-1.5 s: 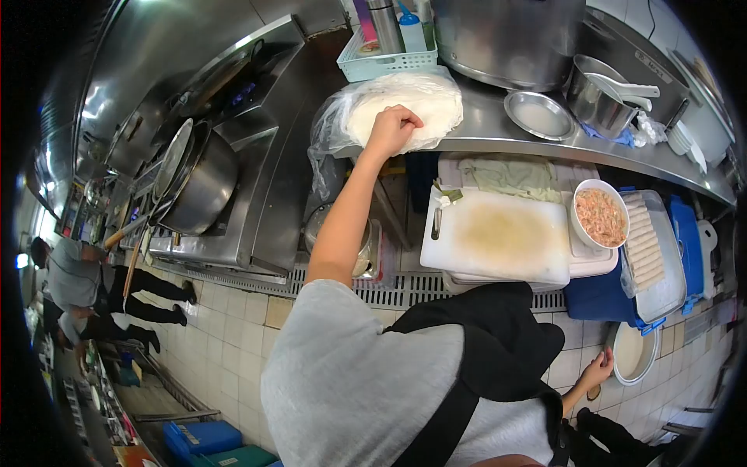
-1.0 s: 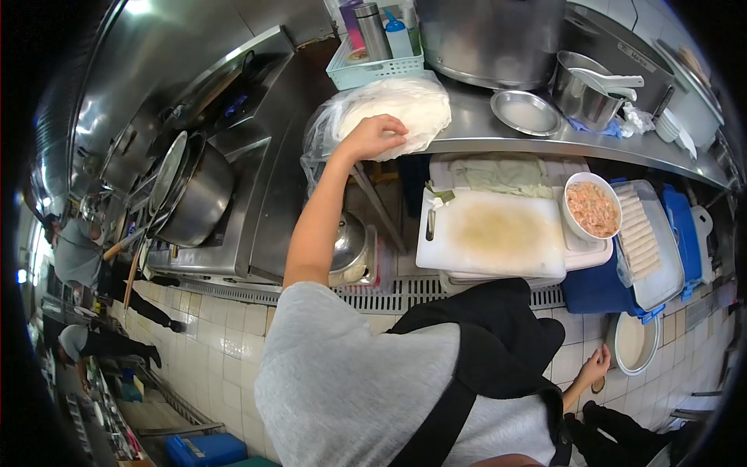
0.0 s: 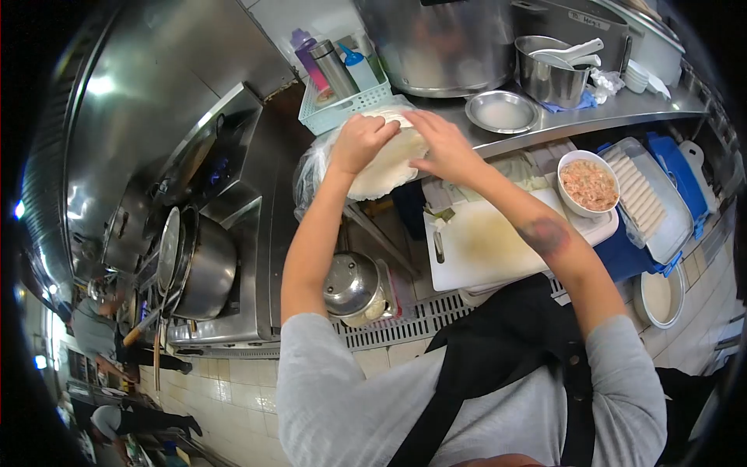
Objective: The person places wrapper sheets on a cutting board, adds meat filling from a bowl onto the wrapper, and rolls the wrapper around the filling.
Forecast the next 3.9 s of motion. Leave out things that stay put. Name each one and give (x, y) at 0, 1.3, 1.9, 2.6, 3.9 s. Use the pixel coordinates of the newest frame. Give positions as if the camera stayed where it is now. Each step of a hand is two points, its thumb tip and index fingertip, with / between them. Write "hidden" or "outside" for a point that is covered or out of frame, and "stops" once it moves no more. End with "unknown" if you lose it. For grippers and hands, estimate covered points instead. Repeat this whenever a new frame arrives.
thin round white wrapper sheet: (385, 158) (491, 211) (508, 243) stops
left hand: (394, 133)/(394, 128) (434, 179)/(433, 169) (499, 298)/(499, 282) (521, 252)/(530, 228) (499, 260)/(496, 237)
right hand: (414, 155)/(411, 125) (539, 219)/(533, 220) (537, 270)/(533, 275) (537, 270)/(547, 263) (540, 212)/(538, 201)

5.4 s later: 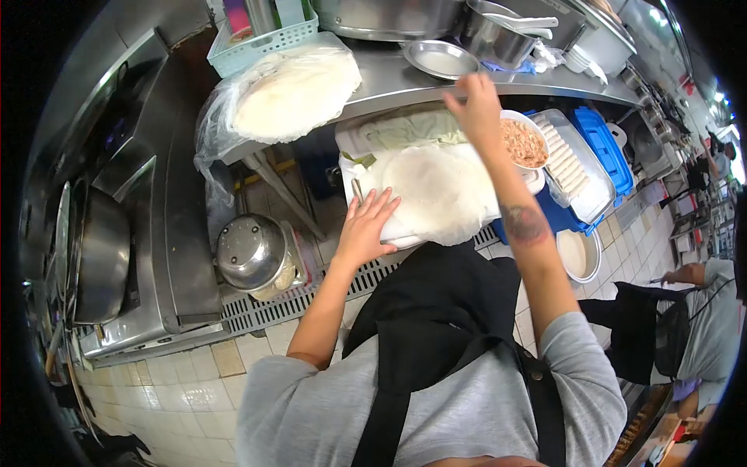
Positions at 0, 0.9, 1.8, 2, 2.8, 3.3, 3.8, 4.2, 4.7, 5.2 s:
left hand: (394, 252)/(398, 202) (403, 243)/(397, 203) (406, 239)/(396, 201) unknown
right hand: (446, 100)/(456, 92) (460, 213)/(485, 190) (457, 215)/(481, 192) (477, 196)/(500, 184) (470, 125)/(481, 116) (464, 218)/(485, 192) (438, 188)/(464, 162) (446, 199)/(473, 172) (478, 128)/(488, 106) (434, 78)/(439, 65)

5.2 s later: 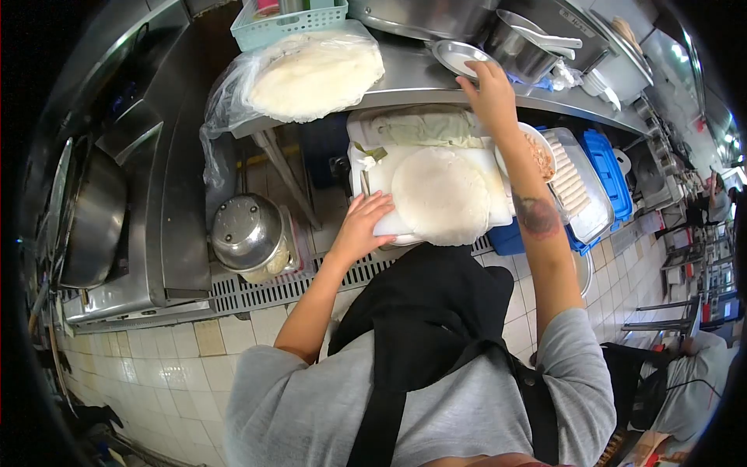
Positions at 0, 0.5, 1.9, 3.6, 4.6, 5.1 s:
left hand: (392, 240)/(393, 207) (392, 238)/(389, 204) (410, 211)/(392, 182) unknown
right hand: (457, 80)/(464, 68) (415, 181)/(425, 148) (474, 180)/(477, 167) (475, 178)/(482, 167) (480, 184)/(489, 180) (478, 182)/(481, 177)

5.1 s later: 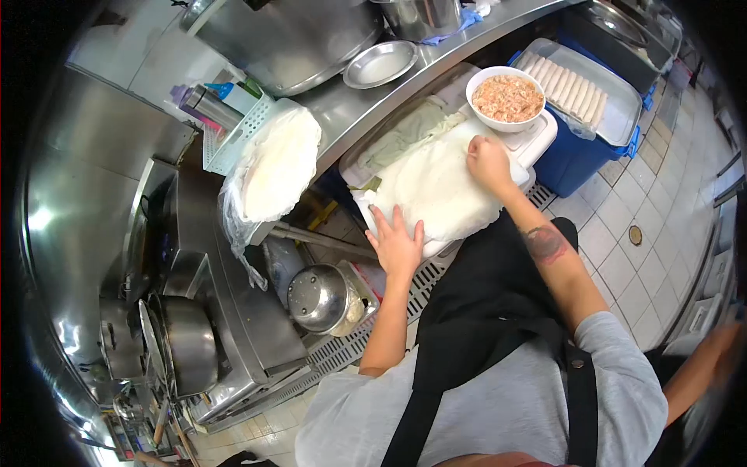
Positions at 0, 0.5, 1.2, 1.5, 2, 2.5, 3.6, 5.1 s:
portion of pink meat filling: hidden hidden hidden hidden (455, 150) (446, 207) (452, 205) (453, 203)
right hand: (472, 157)/(473, 150) (485, 151)/(481, 137) (486, 117)/(488, 108) (484, 122)/(492, 109) (460, 160)/(454, 149) (456, 220)/(450, 205) (495, 125)/(498, 115) (461, 207)/(448, 196)

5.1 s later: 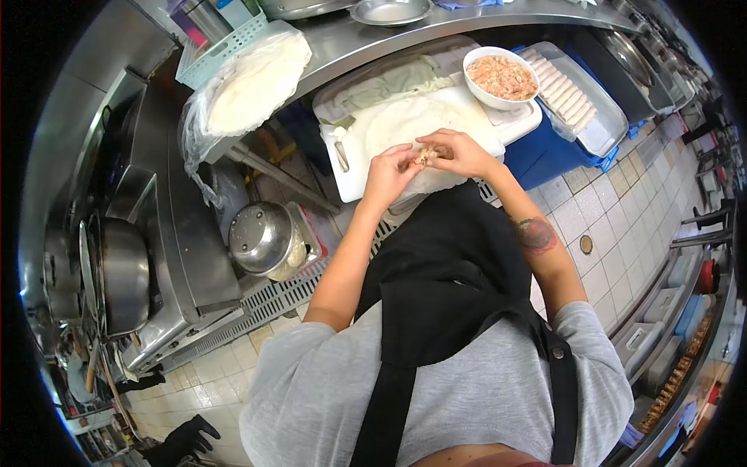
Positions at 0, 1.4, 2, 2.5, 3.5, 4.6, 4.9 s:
left hand: (421, 168)/(419, 156) (404, 171)/(403, 155) (416, 166)/(414, 150) (426, 163)/(421, 147) (442, 154)/(441, 145) (454, 156)/(450, 142) (461, 156)/(458, 143)
right hand: (434, 161)/(424, 147) (420, 162)/(421, 154) (431, 162)/(425, 145) (435, 159)/(434, 151) (449, 156)/(447, 143) (459, 151)/(457, 146) (467, 147)/(465, 141)

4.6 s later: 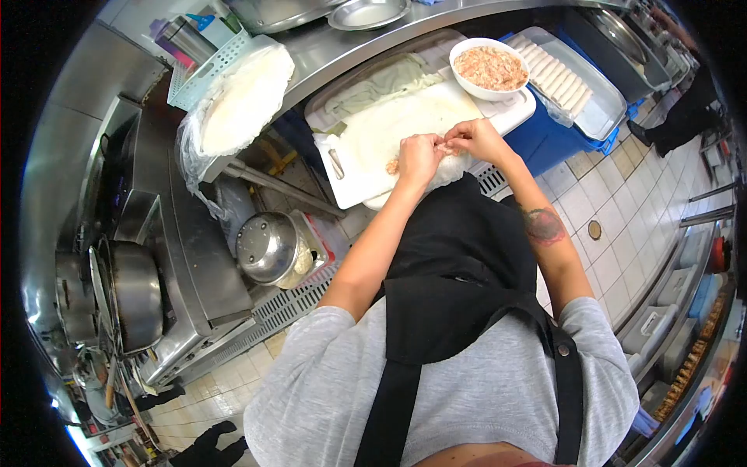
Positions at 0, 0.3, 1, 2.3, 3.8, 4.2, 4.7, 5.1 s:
left hand: (447, 154)/(442, 140) (455, 152)/(451, 139) (461, 146)/(454, 141) (457, 152)/(453, 137) (449, 151)/(445, 140) stops
right hand: (451, 148)/(449, 143) (459, 143)/(457, 137) (473, 136)/(471, 132) (469, 130)/(467, 127) (460, 139)/(457, 132) (459, 133)/(461, 128) (470, 138)/(462, 121) (427, 81)/(429, 76)

